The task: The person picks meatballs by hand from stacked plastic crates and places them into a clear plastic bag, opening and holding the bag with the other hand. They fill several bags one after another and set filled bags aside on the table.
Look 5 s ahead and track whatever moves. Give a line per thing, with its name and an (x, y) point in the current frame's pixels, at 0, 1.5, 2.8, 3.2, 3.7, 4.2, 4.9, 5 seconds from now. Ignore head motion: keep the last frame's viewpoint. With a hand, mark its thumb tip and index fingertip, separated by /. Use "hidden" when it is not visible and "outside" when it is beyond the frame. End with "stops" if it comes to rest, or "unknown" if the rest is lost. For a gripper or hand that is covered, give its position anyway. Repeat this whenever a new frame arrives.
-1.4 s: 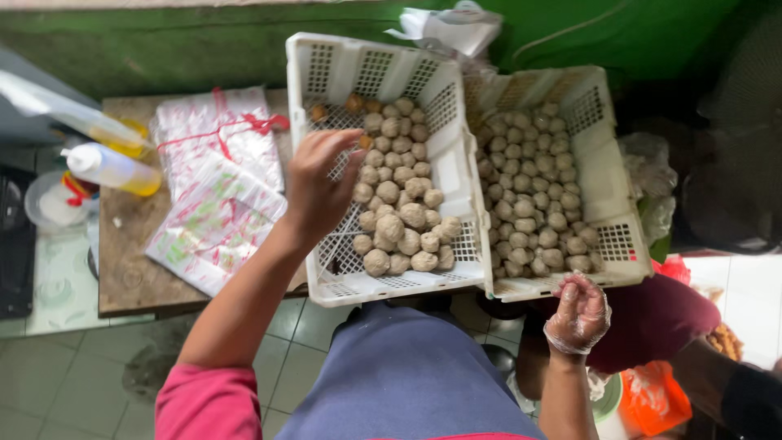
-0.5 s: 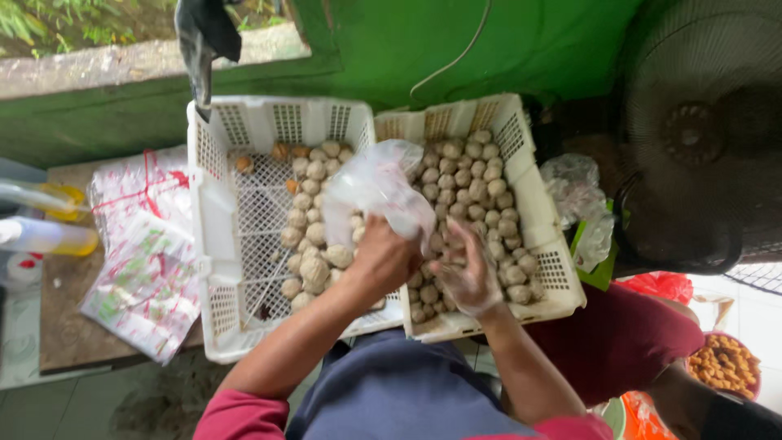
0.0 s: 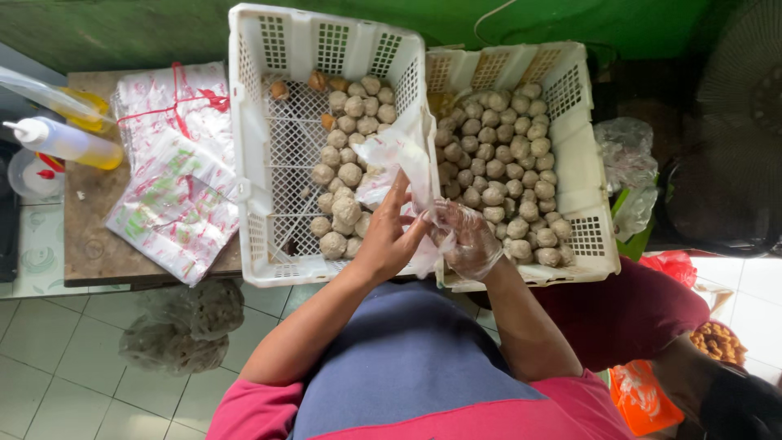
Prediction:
clear plastic bag with red print: (403, 183) (396, 217) (169, 304) (272, 303) (258, 316) (271, 298) (224, 234) (222, 242)
clear plastic bag with red print: (406, 183) (430, 233) (454, 153) (354, 31) (364, 29) (355, 41) (383, 59) (383, 59)
left hand: (426, 215)/(405, 171) (377, 216)/(379, 202) (196, 324)/(187, 316) (320, 340)/(315, 318) (285, 347)/(280, 325) (296, 326)/(297, 300) (327, 237)/(310, 248) (334, 236)/(315, 248)
right hand: (432, 225)/(429, 209) (482, 195)/(475, 194) (470, 168)/(474, 162) (381, 8)/(391, 5) (344, 64)/(358, 45) (343, 82)/(350, 23) (383, 266)/(391, 237) (361, 291)/(388, 248)

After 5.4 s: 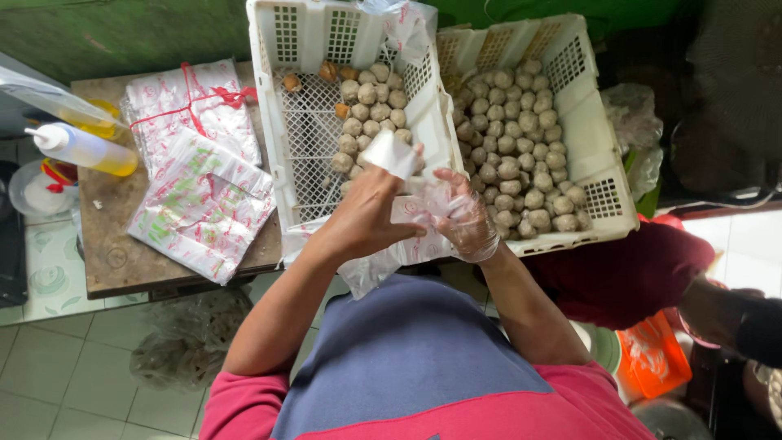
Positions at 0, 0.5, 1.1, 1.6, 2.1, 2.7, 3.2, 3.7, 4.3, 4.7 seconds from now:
clear plastic bag with red print: (389, 232) (394, 222) (419, 210) (426, 206) (407, 243) (359, 205) (351, 199) (341, 199) (357, 208) (382, 208)
left hand: (420, 234)/(417, 150) (400, 182)/(396, 168) (415, 180)/(411, 170) (444, 216)/(422, 166) (382, 223)/(406, 203) (419, 233)/(423, 221) (398, 196)/(381, 182) (380, 209)/(387, 211) (409, 231)/(407, 222) (349, 198)/(354, 200)
right hand: (435, 221)/(437, 174) (439, 216)/(432, 205) (461, 168)/(454, 175) (455, 183)/(454, 183) (481, 198)/(455, 194) (414, 186)/(406, 188) (395, 187)/(407, 186) (384, 214)/(389, 206) (401, 221)/(418, 226) (429, 193)/(422, 188)

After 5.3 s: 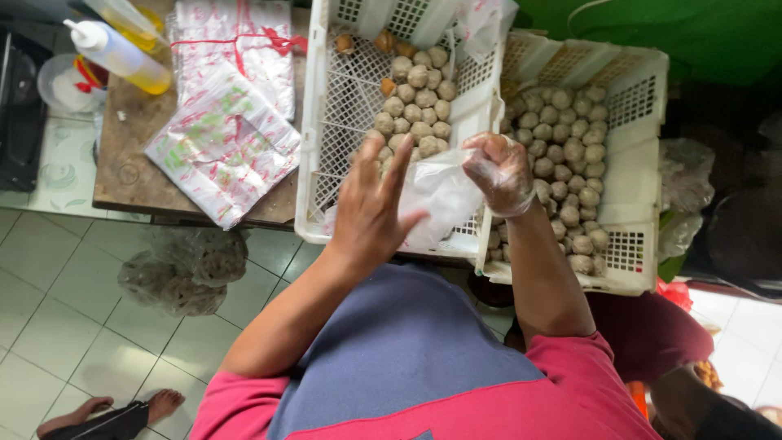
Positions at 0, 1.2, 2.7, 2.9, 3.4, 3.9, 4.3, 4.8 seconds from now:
clear plastic bag with red print: (434, 198) (360, 164) (356, 141) (362, 133) (343, 155) (360, 154) (372, 177) (354, 162)
gray meatball: hidden hidden hidden hidden (416, 176) (392, 181) (371, 185) (341, 191)
left hand: (414, 213)/(398, 140) (338, 212)/(335, 168) (306, 131)/(320, 132) (315, 156)/(326, 140) (332, 209)/(346, 207) (348, 217)/(359, 215) (285, 195)/(305, 183) (297, 186)/(307, 181)
right hand: (462, 159)/(463, 149) (400, 204)/(395, 198) (395, 143)/(399, 92) (447, 134)/(462, 134) (399, 186)/(397, 163) (373, 167)/(361, 154) (429, 157)/(446, 122) (445, 157)/(441, 148)

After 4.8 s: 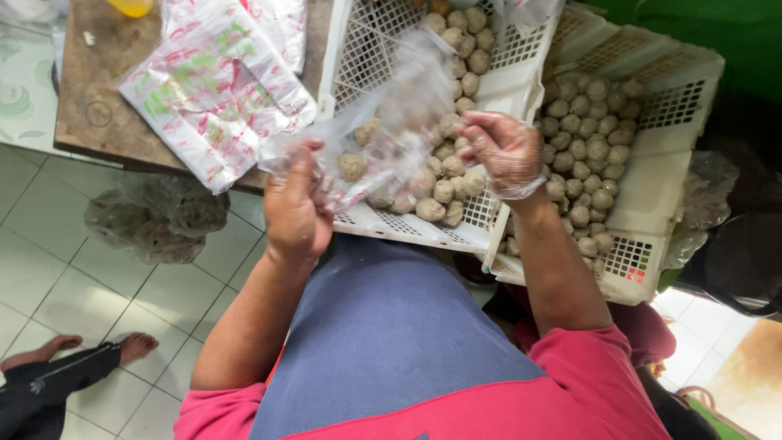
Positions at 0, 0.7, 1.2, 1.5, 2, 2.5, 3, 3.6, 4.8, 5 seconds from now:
clear plastic bag with red print: (373, 134) (343, 143) (345, 158) (341, 164) (343, 162) (342, 147) (347, 152) (339, 149) (341, 149) (341, 160)
gray meatball: (353, 166) (349, 174) (346, 179) (346, 181) (350, 180) hidden hidden hidden hidden hidden
left hand: (304, 155)/(315, 151) (323, 206)/(333, 179) (306, 207)/(305, 173) (288, 203)/(299, 175) (309, 202)/(316, 183) (307, 196)/(315, 171) (294, 193)/(305, 167) (297, 191)/(310, 165) (297, 197)/(307, 168) (299, 201)/(307, 172)
right hand: (468, 137)/(464, 125) (417, 182)/(401, 153) (384, 179)/(370, 166) (423, 111)/(417, 99) (423, 134)/(406, 122) (347, 187)/(348, 158) (419, 139)/(415, 131) (356, 176)/(362, 150) (356, 190)/(347, 165) (395, 129)/(387, 118)

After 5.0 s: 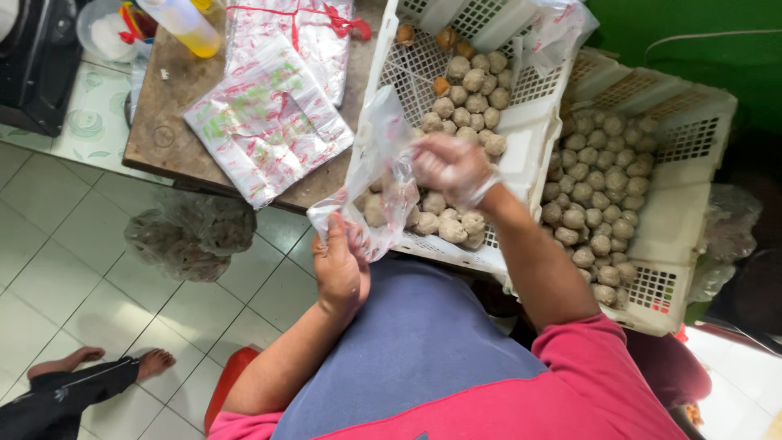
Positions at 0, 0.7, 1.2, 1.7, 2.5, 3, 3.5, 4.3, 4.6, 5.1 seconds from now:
right hand: (422, 155)/(414, 146) (450, 159)/(457, 138) (400, 181)/(402, 173) (463, 151)/(466, 133) (398, 207)/(394, 184) (498, 165)/(493, 158) (474, 167)/(475, 151) (387, 211)/(377, 174) (478, 181)/(472, 166) (463, 208)/(454, 178)

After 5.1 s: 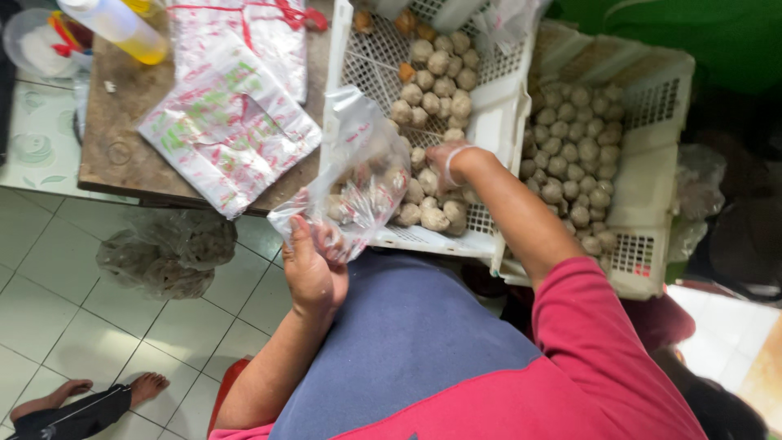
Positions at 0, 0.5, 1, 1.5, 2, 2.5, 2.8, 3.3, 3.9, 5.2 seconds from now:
clear plastic bag with red print: (352, 177) (354, 169) (396, 133) (403, 124) (397, 144) (393, 138) (394, 135) (397, 135) (395, 143) (396, 164)
left hand: (292, 216)/(306, 197) (316, 217)/(326, 189) (309, 125)/(327, 103) (326, 81)/(343, 59) (334, 167)/(358, 171) (333, 173)/(353, 147) (335, 170)/(357, 144) (331, 170)/(352, 146) (350, 188)/(367, 159) (334, 202)/(358, 173)
right hand: (441, 194)/(429, 164) (359, 196)/(342, 188) (466, 58)/(505, 22) (470, 126)/(480, 125) (423, 185)/(420, 181) (425, 196)/(425, 183) (426, 208)/(432, 193) (462, 245)/(458, 242) (448, 225)/(443, 212) (426, 147)/(416, 127)

